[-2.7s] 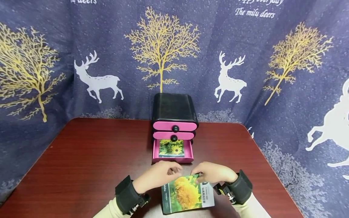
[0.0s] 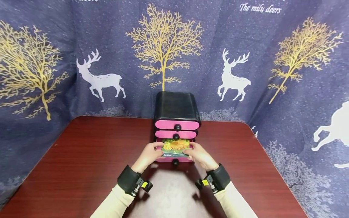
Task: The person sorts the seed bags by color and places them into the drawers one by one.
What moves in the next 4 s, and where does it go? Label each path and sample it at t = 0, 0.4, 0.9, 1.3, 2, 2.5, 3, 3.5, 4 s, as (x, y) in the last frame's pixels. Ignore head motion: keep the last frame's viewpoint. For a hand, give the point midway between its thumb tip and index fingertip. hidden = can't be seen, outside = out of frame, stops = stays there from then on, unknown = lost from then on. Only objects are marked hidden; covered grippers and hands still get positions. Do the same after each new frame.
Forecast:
pink drawer with black knob: (176, 154) (176, 154) (176, 154) (176, 154) (176, 154) (176, 154) (176, 152) (175, 147) hidden
left hand: (163, 149) (162, 147) (163, 147) (166, 148) (162, 121) (164, 119) stops
right hand: (183, 148) (182, 149) (182, 149) (181, 150) (182, 164) (174, 167) (174, 164) (174, 157) unknown

